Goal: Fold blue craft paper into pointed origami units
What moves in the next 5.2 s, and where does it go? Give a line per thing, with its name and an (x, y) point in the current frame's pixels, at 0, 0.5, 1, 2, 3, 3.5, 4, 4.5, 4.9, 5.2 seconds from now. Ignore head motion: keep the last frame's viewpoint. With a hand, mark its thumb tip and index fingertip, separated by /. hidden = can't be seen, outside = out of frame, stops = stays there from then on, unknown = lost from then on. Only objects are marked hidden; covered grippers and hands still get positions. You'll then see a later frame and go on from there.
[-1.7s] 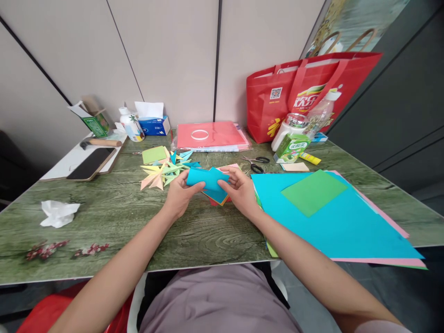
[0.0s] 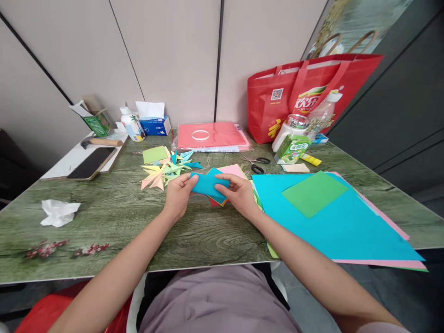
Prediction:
small blue paper square: (209, 184) (209, 184) (209, 184) (209, 184) (208, 184) (209, 185) (210, 191) (214, 196) (212, 184) (212, 184)
left hand: (201, 178)/(202, 180) (201, 178)/(202, 181) (201, 177)/(201, 181) (200, 176)/(199, 180) (200, 177)/(199, 183) (200, 177)/(199, 182) (203, 180)/(200, 186) (207, 183)/(206, 185) (214, 190)/(213, 191) (212, 189)/(208, 195)
right hand: (216, 187)/(215, 178) (216, 186)/(215, 178) (217, 185)/(216, 177) (220, 181)/(220, 177) (220, 181)/(221, 178) (219, 182)/(220, 179) (220, 193)/(216, 191) (218, 196)/(213, 192) (219, 187)/(216, 181) (218, 186)/(216, 181)

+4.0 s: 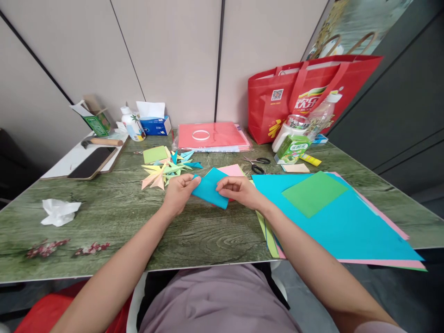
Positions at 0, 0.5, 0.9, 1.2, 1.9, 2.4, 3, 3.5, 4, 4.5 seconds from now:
small blue paper square: (210, 191) (215, 195) (212, 183) (212, 184) (210, 188) (211, 190) (212, 191) (212, 184) stops
left hand: (203, 179)/(201, 186) (207, 183)/(207, 185) (214, 189)/(214, 191) (213, 189)/(209, 194) (210, 187)/(209, 184) (208, 183)/(207, 184) (202, 178)/(203, 184) (216, 191)/(218, 199) (220, 195)/(216, 201) (210, 184)/(212, 189)
right hand: (220, 193)/(217, 191) (218, 196)/(213, 192) (219, 186)/(216, 181) (218, 186)/(216, 181) (216, 190)/(213, 185) (217, 192)/(210, 179) (218, 193)/(210, 180) (219, 186)/(216, 172) (220, 185)/(218, 171) (217, 188)/(221, 166)

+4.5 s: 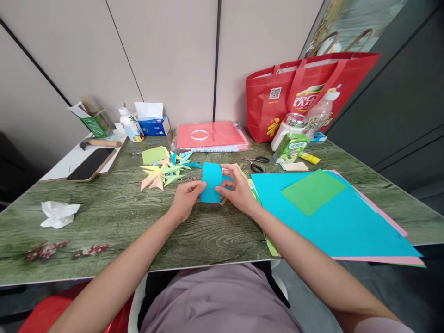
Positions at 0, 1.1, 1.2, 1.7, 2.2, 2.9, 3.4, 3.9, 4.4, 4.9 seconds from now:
small blue paper square: (212, 182) (211, 195) (210, 194) (211, 193) (217, 183) (210, 182) (213, 176) (205, 181) stops
left hand: (209, 184)/(211, 189) (209, 192)/(210, 198) (208, 190)/(209, 196) (206, 191)/(208, 197) (197, 181)/(201, 175) (201, 178)/(201, 179) (200, 177)/(195, 175) (206, 182)/(206, 176) (211, 190)/(209, 179) (212, 189)/(209, 177)
right hand: (216, 188)/(220, 166) (223, 186)/(221, 182) (225, 182)/(223, 179) (216, 184)/(217, 187) (227, 173)/(228, 175) (222, 178)/(224, 179) (225, 175)/(226, 174) (215, 192)/(214, 187) (210, 197)/(213, 184) (212, 194)/(212, 180)

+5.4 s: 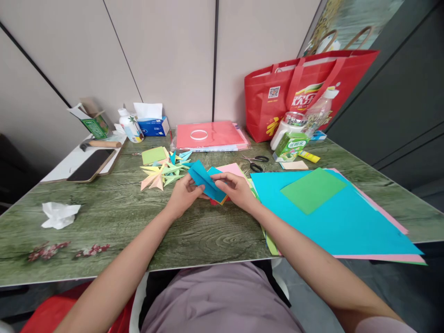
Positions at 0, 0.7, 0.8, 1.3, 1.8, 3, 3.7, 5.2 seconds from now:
small blue paper square: (206, 181) (208, 185) (209, 187) (214, 193) (209, 186) (212, 187) stops
left hand: (210, 186)/(207, 178) (207, 185)/(208, 185) (207, 185)/(209, 183) (212, 204)/(220, 186) (204, 187)/(206, 182) (209, 187)/(206, 183) (207, 184)/(206, 180) (206, 183)/(205, 181)
right hand: (215, 184)/(212, 179) (217, 183)/(216, 186) (218, 182)/(216, 181) (219, 180)/(219, 173) (215, 196)/(213, 182) (215, 189)/(217, 179) stops

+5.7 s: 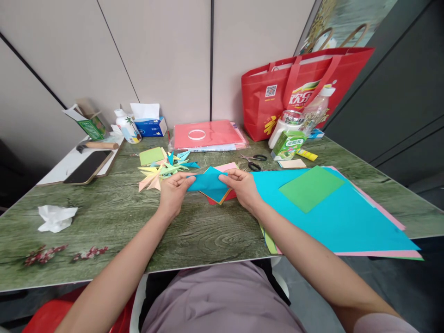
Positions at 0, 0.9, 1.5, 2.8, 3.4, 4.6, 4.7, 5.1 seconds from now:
left hand: (197, 178)/(196, 175) (197, 177)/(196, 175) (197, 177)/(195, 176) (201, 180)/(200, 176) (212, 190)/(212, 193) (203, 182)/(204, 182) (201, 180)/(201, 181) (199, 179)/(198, 180)
right hand: (220, 178)/(222, 176) (221, 178)/(225, 173) (221, 178)/(223, 172) (222, 192)/(206, 184) (215, 188)/(207, 174) (212, 191)/(205, 176) stops

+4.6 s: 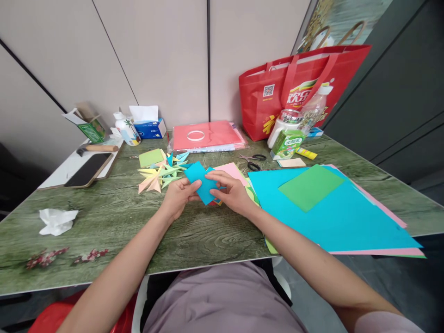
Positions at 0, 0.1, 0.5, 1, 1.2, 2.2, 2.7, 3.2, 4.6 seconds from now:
right hand: (211, 192)/(203, 177) (210, 192)/(203, 178) (209, 192)/(202, 179) (215, 192)/(203, 182) (216, 189)/(209, 176) (217, 180)/(220, 173) (216, 182)/(218, 169) (211, 192)/(215, 171) (212, 186)/(216, 170)

